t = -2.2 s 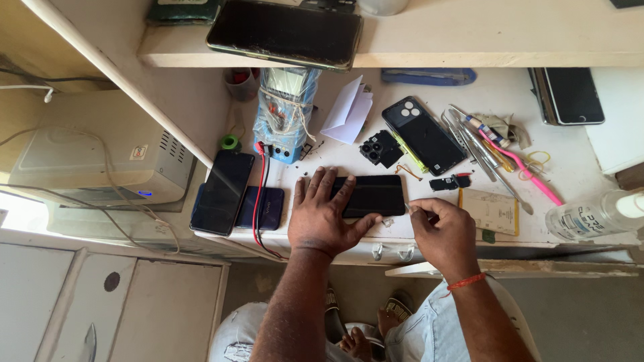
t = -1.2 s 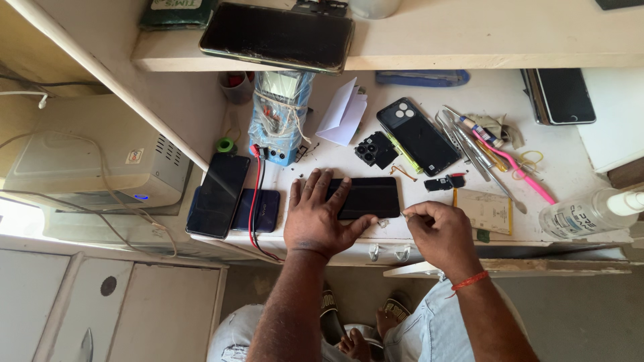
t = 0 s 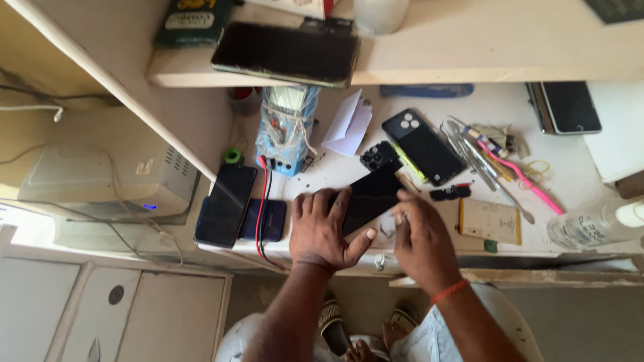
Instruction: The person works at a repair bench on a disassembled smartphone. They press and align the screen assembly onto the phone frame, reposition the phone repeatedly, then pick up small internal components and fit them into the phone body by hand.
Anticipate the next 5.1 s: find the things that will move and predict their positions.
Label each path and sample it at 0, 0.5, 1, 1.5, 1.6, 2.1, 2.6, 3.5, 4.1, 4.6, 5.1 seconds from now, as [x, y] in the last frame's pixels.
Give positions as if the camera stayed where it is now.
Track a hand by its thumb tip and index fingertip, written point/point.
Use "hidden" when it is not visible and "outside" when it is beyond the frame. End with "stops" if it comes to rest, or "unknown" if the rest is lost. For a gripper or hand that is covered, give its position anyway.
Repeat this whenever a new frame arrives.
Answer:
black smartphone with screen assembly: [364, 198] [379, 221] [369, 230] [369, 232] [367, 231] [370, 229] stops
small thin metal blade: hidden hidden [388, 180] [386, 182] [383, 181] [373, 180] [373, 179] [372, 178] [372, 180] [373, 183] [376, 193]
left hand: [374, 232]/[346, 186] [359, 223]/[345, 224] [357, 234]/[356, 212] [361, 229]/[358, 195] stops
right hand: [399, 215]/[400, 208] [401, 205]/[404, 199] [394, 200]/[393, 195] [392, 182]/[393, 179] [388, 179]/[388, 175] [378, 181]/[377, 176] [379, 178]/[378, 175] [379, 179]/[378, 175] [379, 182]/[375, 178] [379, 184]/[376, 180] [383, 193]/[379, 190]

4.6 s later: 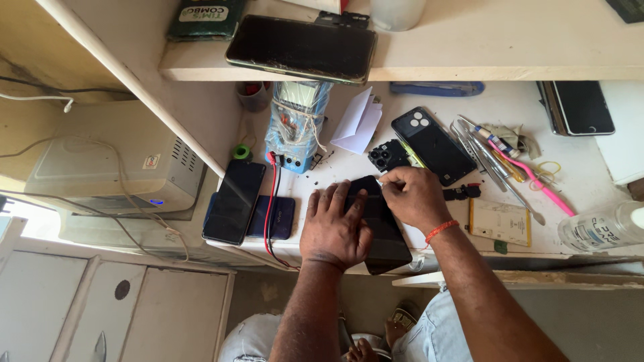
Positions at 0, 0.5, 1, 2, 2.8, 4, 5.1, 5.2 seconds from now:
small thin metal blade: [379, 182] [382, 192] [388, 202] [398, 224] [404, 240] [407, 248] stops
right hand: [386, 183]/[382, 179] [389, 192]/[385, 189] [394, 202]/[390, 199] [404, 225]/[399, 219] [415, 240]/[408, 238] [418, 244]/[412, 245] [418, 251]/[412, 249] [418, 250]/[413, 249]

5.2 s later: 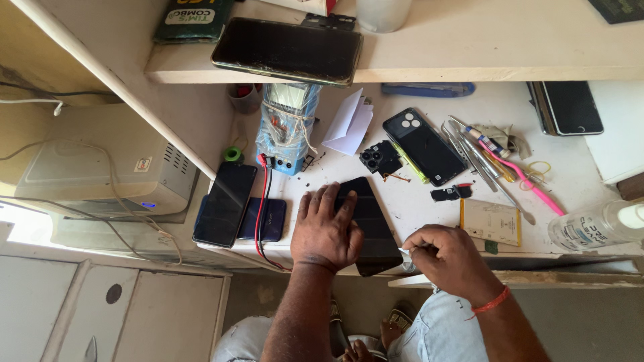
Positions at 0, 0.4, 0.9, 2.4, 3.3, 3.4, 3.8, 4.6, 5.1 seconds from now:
small thin metal blade: [402, 250] [401, 248] [400, 248] [365, 179] [366, 179] [365, 180] [366, 179] [368, 181] [374, 192]
right hand: [412, 251]/[407, 250] [412, 249]/[408, 247] [405, 252]/[403, 248] [371, 179]/[367, 174] [372, 177]/[370, 176] [371, 180]/[370, 178] [372, 178]/[370, 175] [375, 182]/[371, 178] [381, 194]/[377, 191]

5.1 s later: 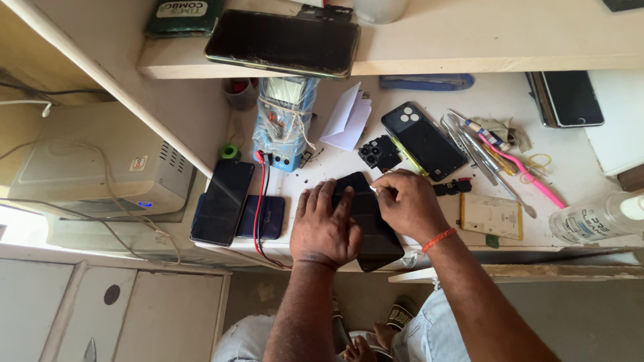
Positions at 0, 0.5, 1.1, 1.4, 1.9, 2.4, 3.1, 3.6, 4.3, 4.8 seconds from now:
black smartphone with screen assembly: [367, 221] [366, 222] [367, 221] [366, 221] [366, 223] [364, 222] [364, 222] [363, 220] [358, 222] [351, 216]
small thin metal blade: [373, 188] [383, 207] [395, 230] [401, 242] [401, 245] [401, 252] [401, 264] [405, 262] [411, 229] [416, 204]
left hand: [352, 222]/[348, 186] [352, 222]/[348, 187] [351, 223]/[347, 187] [351, 223]/[348, 187] [349, 222]/[347, 187] [349, 222]/[347, 188] [349, 222]/[347, 188] [349, 220]/[343, 185] [372, 230]/[349, 184] [386, 249]/[347, 182]
right hand: [380, 190]/[376, 186] [389, 210]/[384, 205] [404, 232]/[396, 227] [414, 245]/[402, 239] [412, 247]/[404, 244] [415, 254]/[408, 253] [404, 270]/[402, 263] [413, 272]/[410, 265] [401, 245]/[400, 241] [422, 208]/[423, 203]

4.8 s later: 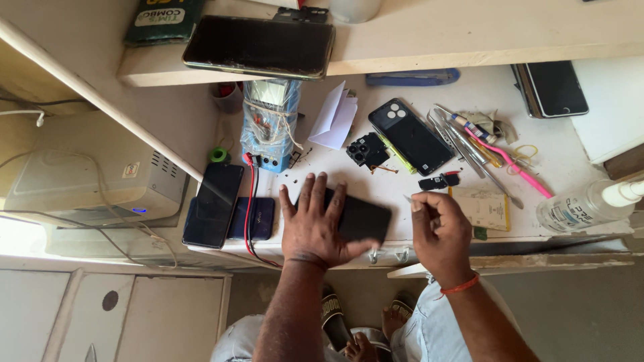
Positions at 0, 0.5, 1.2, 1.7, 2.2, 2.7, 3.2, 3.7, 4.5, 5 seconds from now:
small thin metal blade: [409, 199] [400, 197] [392, 196] [389, 199] [388, 206] [387, 219] [385, 227] [381, 232] [390, 193] [388, 193]
left hand: [380, 246]/[340, 180] [369, 234]/[353, 185] [369, 232]/[357, 188] stops
right hand: [415, 203]/[415, 198] [404, 199]/[401, 191] [399, 199]/[397, 193] [394, 202]/[393, 196] [390, 210]/[391, 203] [390, 220]/[389, 215] [392, 230]/[389, 223] [391, 238]/[385, 233] [398, 195]/[395, 191] [396, 197]/[394, 192]

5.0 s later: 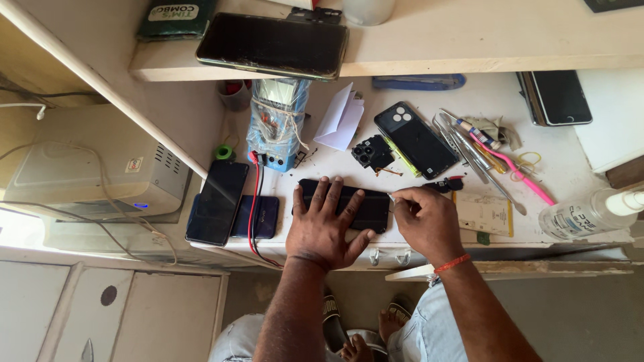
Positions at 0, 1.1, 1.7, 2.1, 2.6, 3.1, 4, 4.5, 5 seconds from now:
small thin metal blade: [390, 196] [388, 199] [391, 197] [389, 198] [389, 209] [386, 229] [382, 239] [385, 233] hidden
left hand: [372, 234]/[360, 190] [366, 233]/[357, 190] [369, 233]/[357, 190] [371, 234]/[358, 192] [371, 234]/[359, 192] [372, 234]/[359, 192] [373, 232]/[358, 191] [359, 228]/[344, 177] [347, 226]/[329, 175]
right hand: [398, 200]/[396, 195] [396, 198]/[393, 194] [397, 201]/[394, 196] [393, 205]/[392, 199] [396, 213]/[393, 208] [395, 230]/[391, 226] [387, 244]/[383, 240] [394, 239]/[392, 233] [380, 247]/[379, 242]

